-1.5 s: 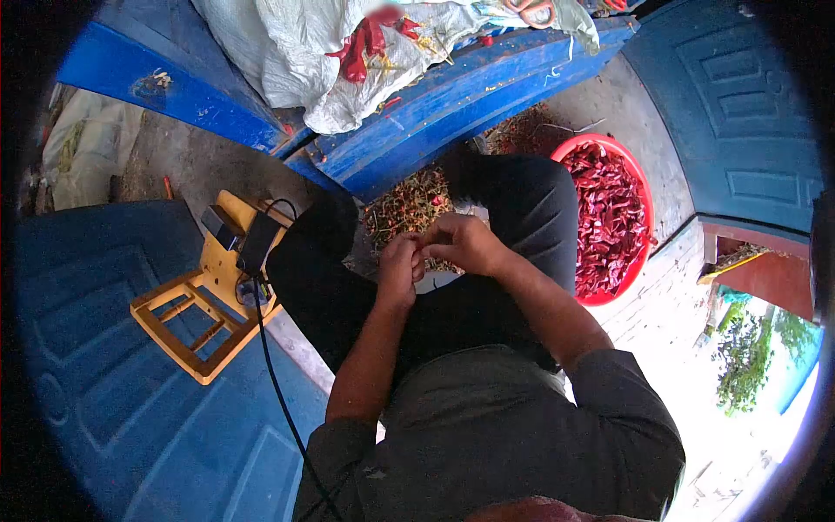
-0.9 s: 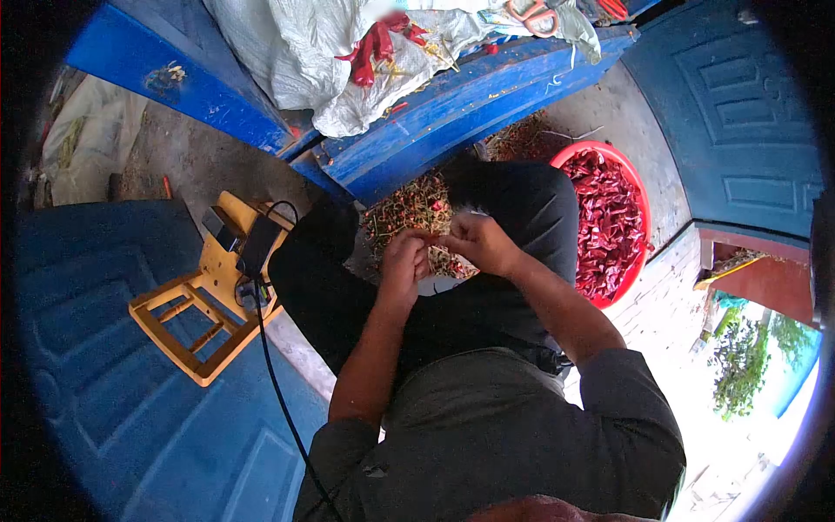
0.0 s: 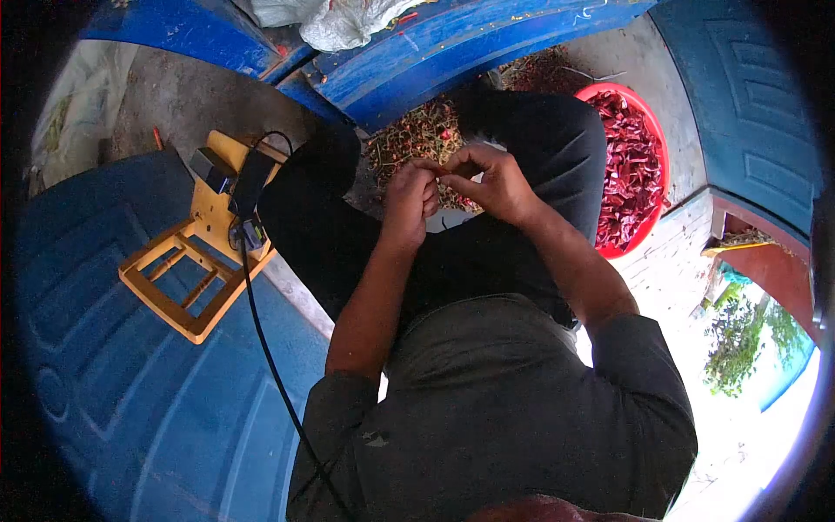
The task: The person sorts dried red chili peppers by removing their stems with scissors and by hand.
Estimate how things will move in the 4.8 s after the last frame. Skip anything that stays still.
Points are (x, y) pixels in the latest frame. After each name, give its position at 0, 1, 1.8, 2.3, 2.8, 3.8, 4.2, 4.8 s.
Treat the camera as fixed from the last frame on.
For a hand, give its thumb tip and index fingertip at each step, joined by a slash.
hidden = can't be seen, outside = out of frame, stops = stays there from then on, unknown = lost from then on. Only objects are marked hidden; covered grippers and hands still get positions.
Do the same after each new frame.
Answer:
pink-handled scissors: hidden hidden outside outside (517, 171) (468, 200) (469, 204) (471, 207)
dried red chili pepper: (441, 171) (448, 163) (428, 168) (424, 168) (437, 175) stops
left hand: (429, 173)/(437, 169) (435, 166)/(444, 159) (419, 169)/(426, 162) (412, 171)/(417, 163) (424, 175)/(431, 169) stops
right hand: (449, 180)/(455, 170) (466, 167)/(465, 158) outside outside (492, 197)/(503, 171) (454, 247)/(478, 182) (456, 252)/(473, 188) (456, 255)/(476, 195)

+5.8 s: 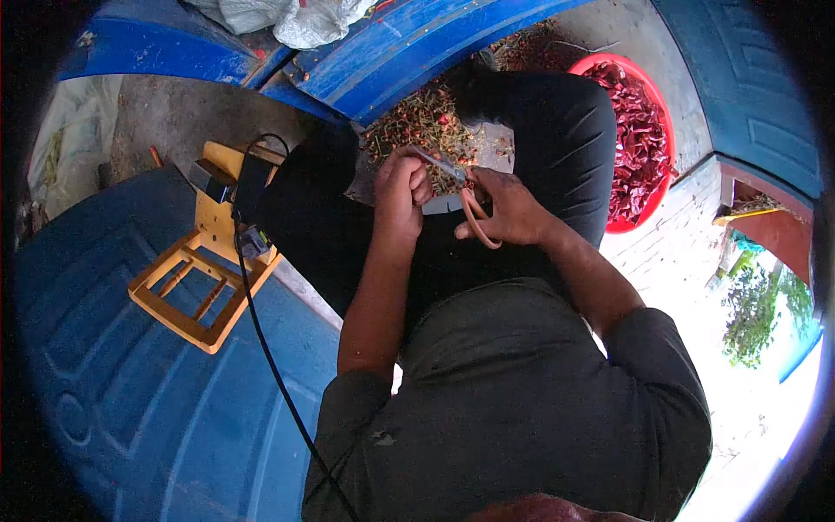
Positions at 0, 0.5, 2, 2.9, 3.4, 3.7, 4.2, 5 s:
pink-handled scissors: (466, 189) (464, 187) (474, 192) (474, 191) (476, 187) (477, 188) (477, 185) (503, 72)
right hand: (460, 233)/(474, 180) (457, 222)/(471, 178) (467, 217)/(485, 178) (469, 205)/(484, 176) (475, 198)/(484, 188) (474, 199)/(485, 190) (472, 198)/(482, 180) (514, 97)/(526, 80)

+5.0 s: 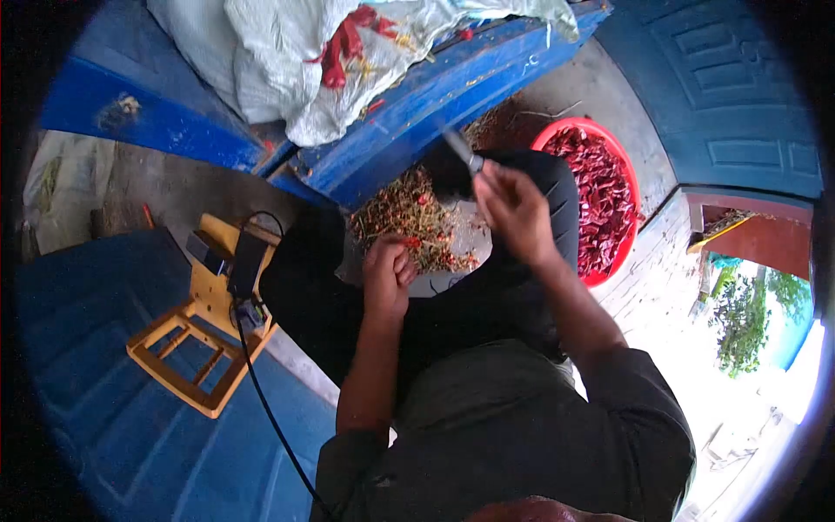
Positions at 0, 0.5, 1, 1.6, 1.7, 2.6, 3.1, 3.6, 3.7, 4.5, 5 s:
pink-handled scissors: (475, 162) (478, 9) stops
dried red chili pepper: (333, 68) (333, 68) (333, 68) (333, 68) (333, 68) (333, 68) (333, 68) (337, 68) (341, 67) (431, 315) (421, 347)
left hand: (400, 246)/(402, 239) (390, 250)/(394, 243) (419, 260)/(420, 255) (420, 258)/(423, 253) (415, 259)/(417, 255) (405, 262)/(408, 257) (411, 261)/(413, 256) (402, 263)/(404, 258) (399, 264)/(401, 259) (402, 272)/(408, 268) (403, 289)/(409, 282)
right hand: (485, 187)/(495, 169) (466, 67)/(472, 54) (438, 256)/(431, 247) (575, 136)/(579, 127) (508, 85)/(513, 69) (463, 55)/(462, 48) (453, 173)/(447, 156) (322, 93)/(339, 70) (330, 92)/(346, 72) (458, 306)/(437, 299) (449, 343)/(434, 343)

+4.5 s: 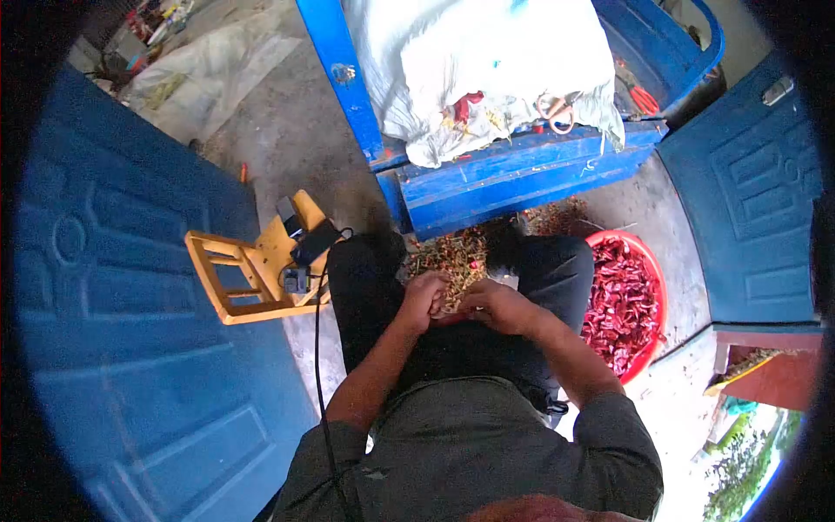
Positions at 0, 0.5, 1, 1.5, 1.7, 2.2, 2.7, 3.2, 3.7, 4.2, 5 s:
dried red chili pepper: (450, 317) (432, 340) (433, 334) (453, 303) (450, 286) (442, 298) (449, 290) (453, 288) (451, 282) (459, 263) hidden
left hand: (441, 282)/(446, 281) (436, 292)/(443, 290) (439, 291)/(447, 294) (452, 290)/(460, 295) (446, 282)/(455, 283) (444, 284)/(450, 288) (448, 284)/(454, 290) (449, 284)/(456, 286) (449, 279)/(456, 283) (451, 268)/(455, 271) (460, 276)/(465, 277)
right hand: (473, 317)/(459, 305) (455, 339)/(444, 333) (456, 338)/(447, 333) (457, 302)/(465, 294) (452, 286)/(463, 280) (448, 280)/(448, 274) (458, 272)/(454, 275) (459, 269)/(461, 275) (456, 267)/(461, 273) (481, 259)/(482, 257) (622, 257)/(629, 251)

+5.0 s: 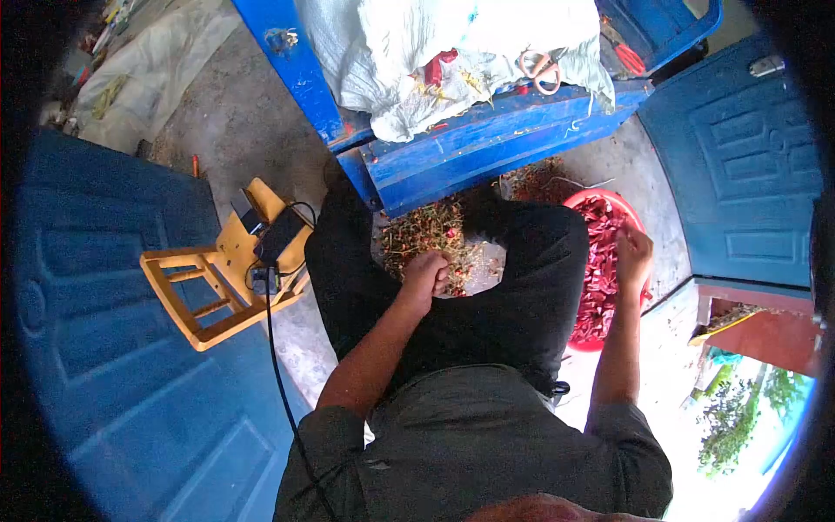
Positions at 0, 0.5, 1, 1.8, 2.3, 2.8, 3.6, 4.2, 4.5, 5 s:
dried red chili pepper: (433, 69) (430, 67) (458, 95) (431, 294) (421, 299) (426, 274) (427, 272) (434, 267) stops
left hand: (445, 262)/(450, 262) (425, 265)/(431, 262) (430, 264)/(436, 260) (429, 254)/(436, 255) (420, 256)/(432, 260) (425, 251)/(438, 255) (433, 247)/(441, 253) (439, 245)/(448, 245) stops
right hand: (619, 230)/(626, 223) (412, 92)/(426, 73) (440, 95)/(453, 82) (449, 289)/(437, 272) (439, 294)/(429, 277) (435, 266)/(440, 255) (442, 251)/(439, 253) (454, 240)/(447, 238) (457, 234)/(449, 237) (457, 236)/(452, 243)

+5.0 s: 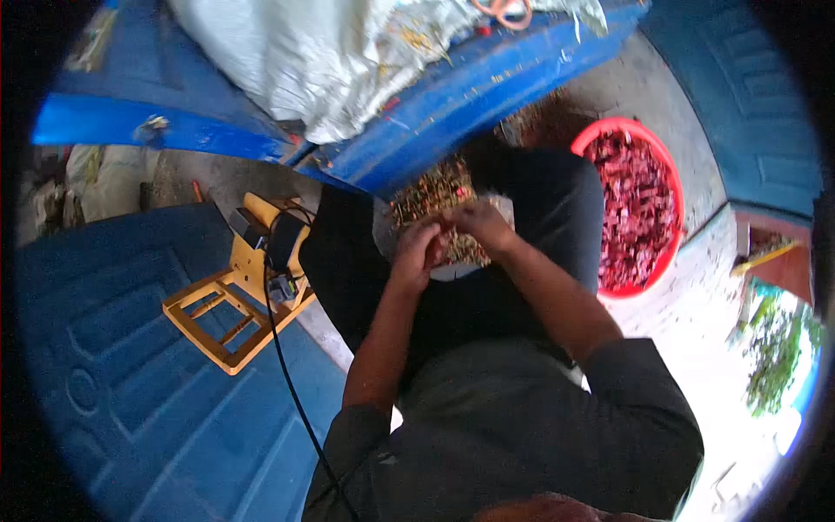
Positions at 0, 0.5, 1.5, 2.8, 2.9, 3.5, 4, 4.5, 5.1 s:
dried red chili pepper: (437, 241) (442, 224) (431, 249) hidden hidden hidden hidden hidden hidden
dark red chili pepper: hidden hidden (385, 31) (394, 12) (402, 19) (609, 98) hidden hidden hidden
long red chili pepper: hidden hidden hidden hidden hidden hidden hidden (378, 41) (424, 40)
left hand: (435, 227)/(443, 221) (438, 212)/(448, 204) (433, 239)/(440, 231) (403, 237)/(409, 231) (405, 236)/(411, 231) (424, 240)/(430, 237) (426, 237)/(432, 233) (411, 242)/(416, 236) (418, 240)/(424, 235)
right hand: (449, 214)/(446, 220) (456, 195)/(459, 202) (439, 238)/(442, 229) (395, 26)/(402, 10) (409, 26)/(414, 4) (598, 102)/(607, 77) (505, 79)/(504, 66) (373, 52)/(381, 38) (443, 52)/(440, 49)

